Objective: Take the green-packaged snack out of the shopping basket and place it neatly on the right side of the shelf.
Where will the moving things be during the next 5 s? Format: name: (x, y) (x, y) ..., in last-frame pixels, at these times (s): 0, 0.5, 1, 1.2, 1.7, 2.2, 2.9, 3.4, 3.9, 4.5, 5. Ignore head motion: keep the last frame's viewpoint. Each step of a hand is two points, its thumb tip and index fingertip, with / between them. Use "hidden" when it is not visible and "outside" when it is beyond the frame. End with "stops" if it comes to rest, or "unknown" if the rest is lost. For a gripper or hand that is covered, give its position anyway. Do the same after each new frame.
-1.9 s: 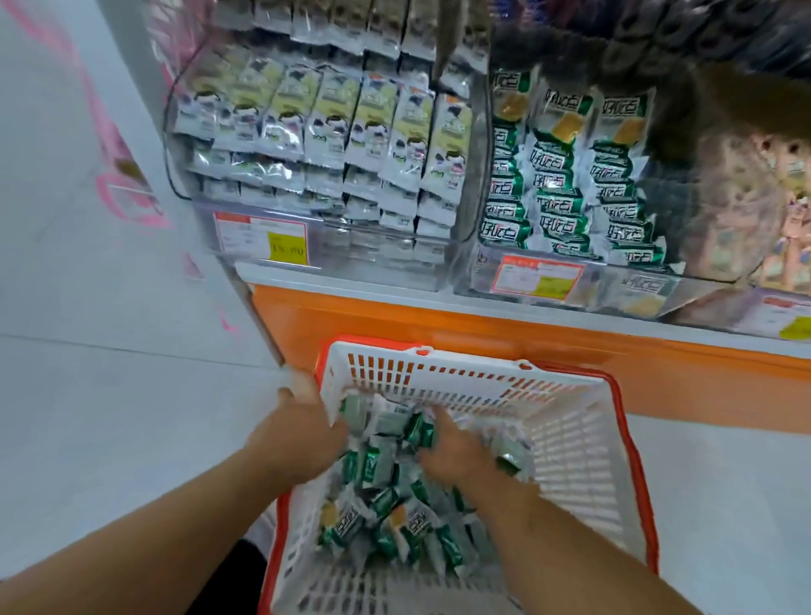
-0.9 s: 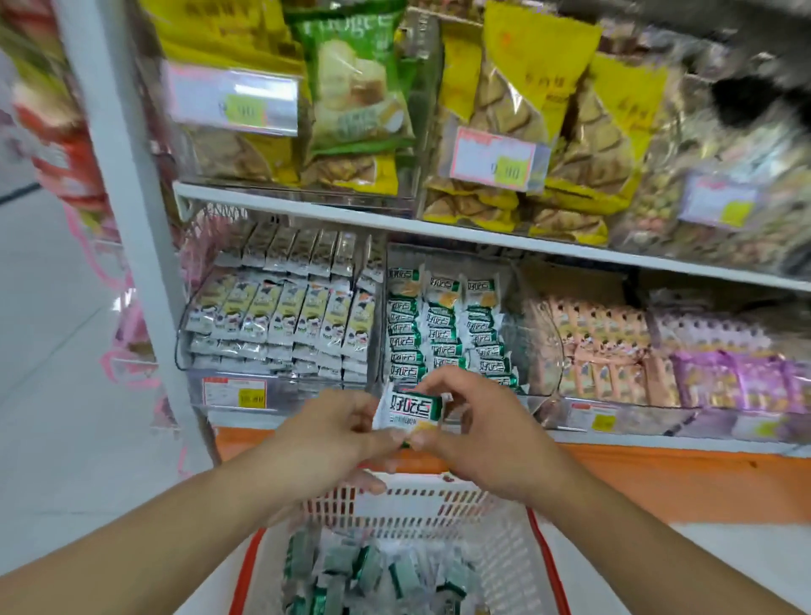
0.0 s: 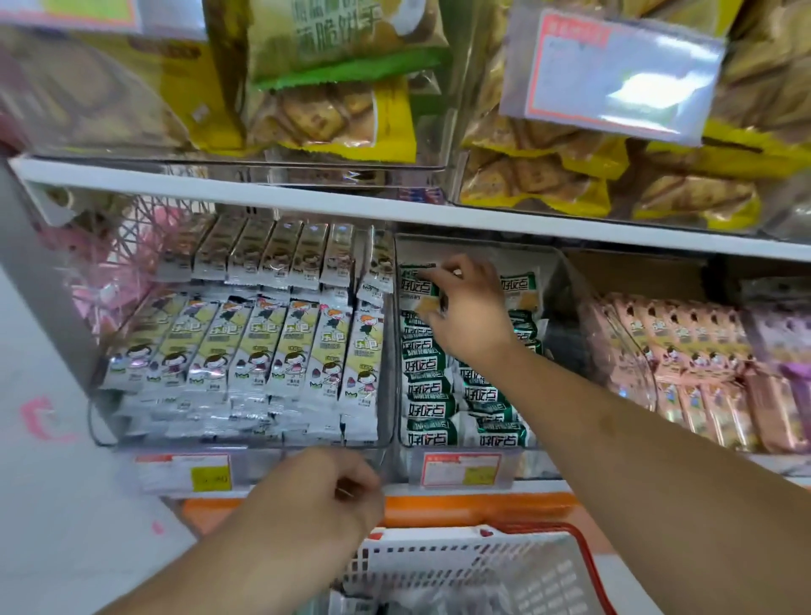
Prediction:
green and white snack packet: hidden hidden hidden outside outside (485, 430) (465, 299) (469, 304) stops
green and white snack packet: hidden hidden hidden hidden hidden hidden hidden hidden hidden outside (476, 613)
left hand: (384, 484)/(389, 495) (340, 540)/(343, 561) outside outside/(234, 606) outside (497, 460)/(496, 449) (449, 458)/(454, 400) (454, 463)/(461, 408) (378, 592)/(358, 572) outside/(244, 563) outside/(263, 598)
right hand: (428, 308)/(428, 275) (457, 414)/(461, 391) outside outside outside/(395, 614) (486, 481)/(484, 390) (469, 308)/(467, 281) (478, 320)/(482, 279) outside/(481, 591) outside/(488, 612) outside/(466, 595)

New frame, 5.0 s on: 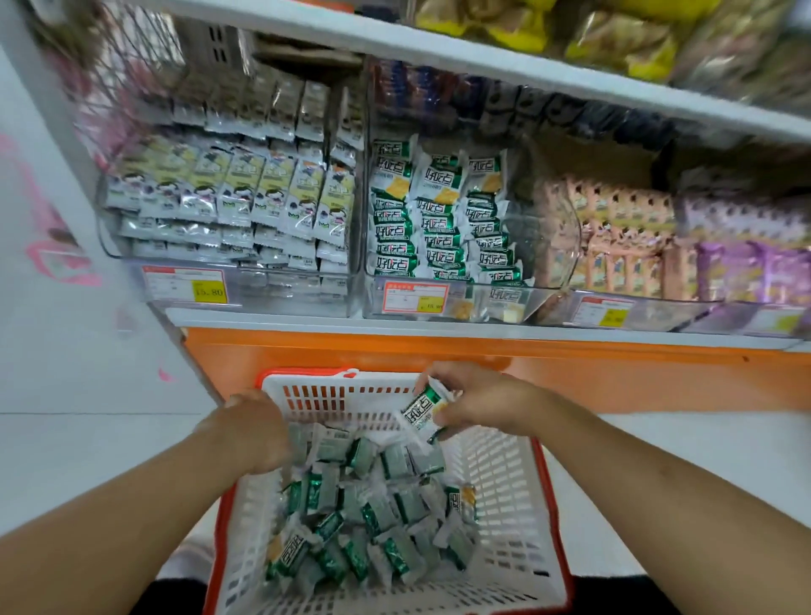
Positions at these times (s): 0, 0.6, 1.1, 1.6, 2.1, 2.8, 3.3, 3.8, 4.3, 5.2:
green and white snack packet: (424, 412) (488, 270) (498, 172) (490, 180) stops
green and white snack packet: hidden hidden hidden hidden hidden hidden (413, 467) (458, 348) (486, 208) (502, 197)
left hand: (283, 448)/(258, 410) (486, 266)/(473, 246) (497, 170)/(491, 157) (489, 181)/(485, 160) (527, 256)/(538, 258) (282, 452)/(246, 411) (279, 469)/(246, 421) (432, 359)/(424, 324) (498, 203)/(491, 173) (511, 201)/(505, 173)
right hand: (436, 423)/(418, 400) (506, 274)/(509, 218) (542, 265)/(588, 184) (535, 264)/(588, 185) (543, 279)/(580, 202) (439, 512)/(431, 461) (419, 467)/(416, 452) (464, 348)/(459, 323) (543, 244)/(590, 170) (524, 257)/(585, 189)

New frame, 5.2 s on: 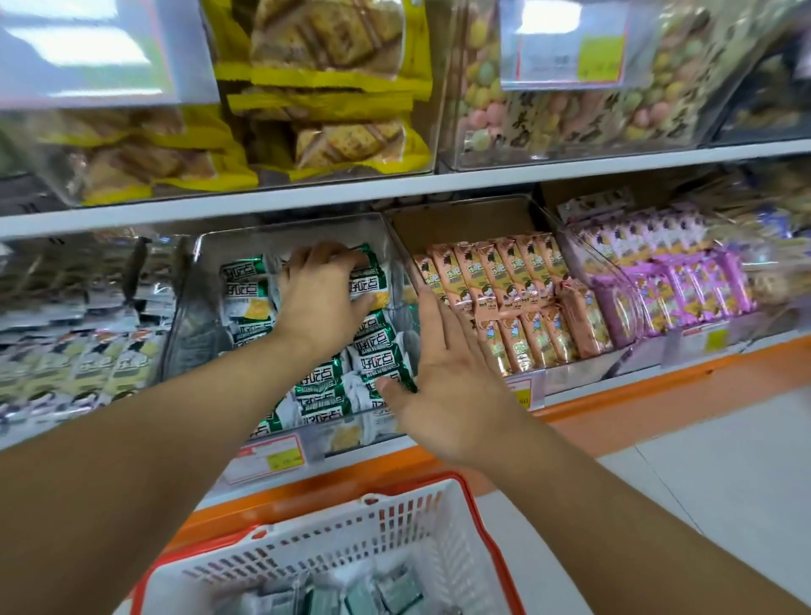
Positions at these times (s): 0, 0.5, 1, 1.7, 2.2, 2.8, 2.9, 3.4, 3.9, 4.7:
green and white snack packet: hidden hidden outside outside (257, 478) (301, 300) (300, 297) (303, 307) stops
left hand: (374, 295)/(362, 266) (273, 542)/(277, 543) outside/(115, 606) outside/(139, 605) (205, 510)/(209, 509) (204, 487)/(210, 393) (198, 482)/(215, 401) (207, 491)/(213, 394) outside/(195, 592) outside/(123, 596)
right hand: (378, 372)/(426, 276) (348, 454)/(370, 419) outside outside/(297, 605) (212, 538)/(209, 476) (287, 311)/(288, 278) (292, 312)/(289, 280) (302, 323)/(289, 285) (287, 587)/(294, 576) outside

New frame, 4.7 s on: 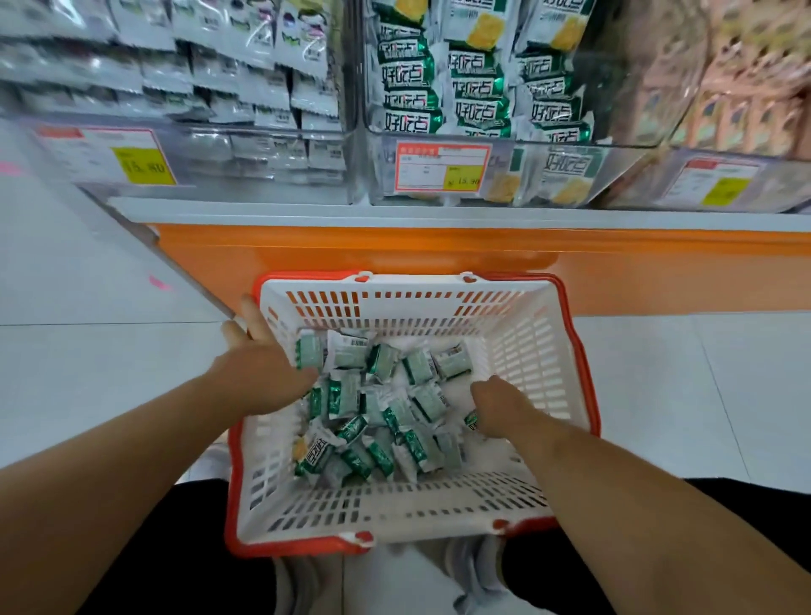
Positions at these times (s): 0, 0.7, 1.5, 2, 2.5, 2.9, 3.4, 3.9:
green and white snack packet: (474, 418) (444, 264) outside outside stops
left hand: (319, 372)/(244, 292) (450, 290)/(461, 251) (376, 137)/(400, 42) (368, 140)/(398, 41) (357, 298)/(331, 273) (312, 350)/(238, 299) (321, 351)/(238, 296) (320, 354)/(244, 296)
right hand: (484, 419)/(485, 411) (428, 251)/(454, 256) outside (395, 10)/outside (425, 330)/(418, 315) (453, 380)/(453, 343) (441, 379)/(467, 362) (443, 382)/(471, 355)

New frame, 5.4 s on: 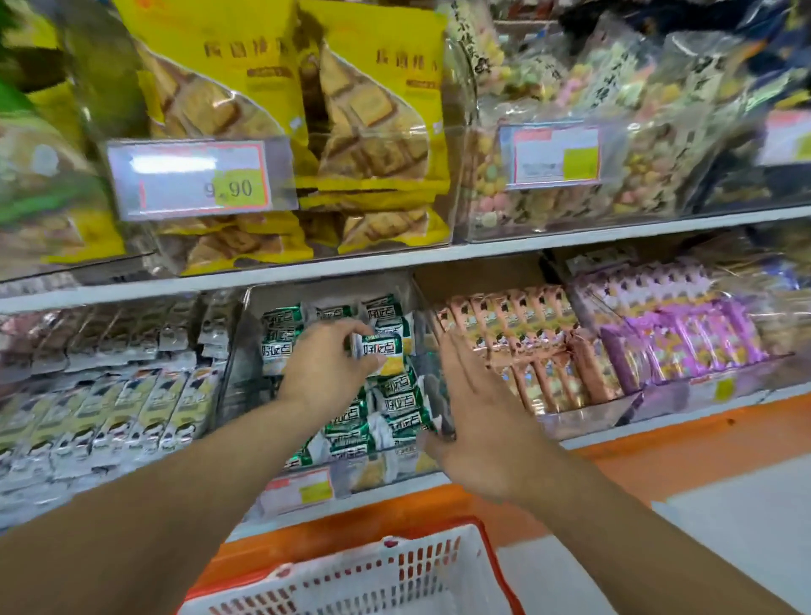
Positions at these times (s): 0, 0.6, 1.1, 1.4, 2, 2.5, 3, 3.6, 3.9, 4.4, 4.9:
green and white snack packet: hidden hidden hidden hidden outside outside (271, 462) (346, 358) (352, 357) (342, 363) (342, 363)
left hand: (387, 350)/(374, 329) (401, 350)/(384, 327) (371, 449)/(365, 472) outside outside outside (264, 481)/(249, 459) (341, 361)/(340, 337) (345, 361)/(346, 331) (316, 400)/(326, 364) outside
right hand: (415, 430)/(448, 329) (409, 422)/(448, 327) (412, 422)/(432, 351) outside/(356, 610) outside outside/(286, 614) (263, 463)/(275, 447) (412, 407)/(449, 322) (405, 412)/(447, 321) (406, 410)/(448, 324) outside

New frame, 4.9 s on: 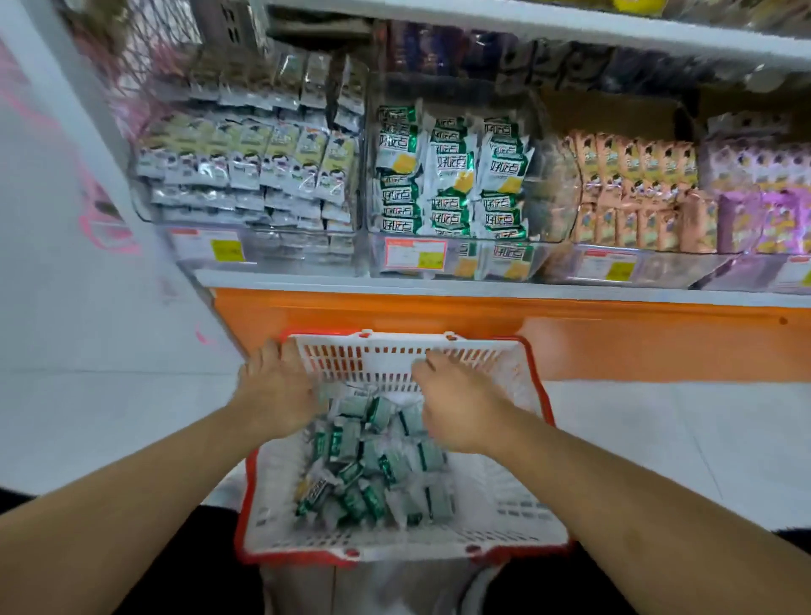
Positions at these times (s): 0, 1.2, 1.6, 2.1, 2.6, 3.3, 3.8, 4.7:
green and white snack packet: hidden (392, 353) (382, 253) (403, 151) (396, 164) stops
green and white snack packet: hidden hidden hidden hidden hidden (399, 505) (395, 484) (468, 234)
left hand: (317, 390)/(290, 346) (341, 392)/(332, 369) (372, 247)/(376, 250) (350, 249)/(348, 239) (356, 252)/(352, 240) (307, 393)/(273, 351) (323, 414)/(277, 349) (466, 238)/(461, 212)
right hand: (436, 405)/(422, 378) (381, 349)/(386, 320) (381, 259)/(386, 219) (399, 159)/(416, 135) (390, 172)/(401, 140) (425, 461)/(418, 434) (408, 502)/(399, 490) (476, 249)/(468, 214)

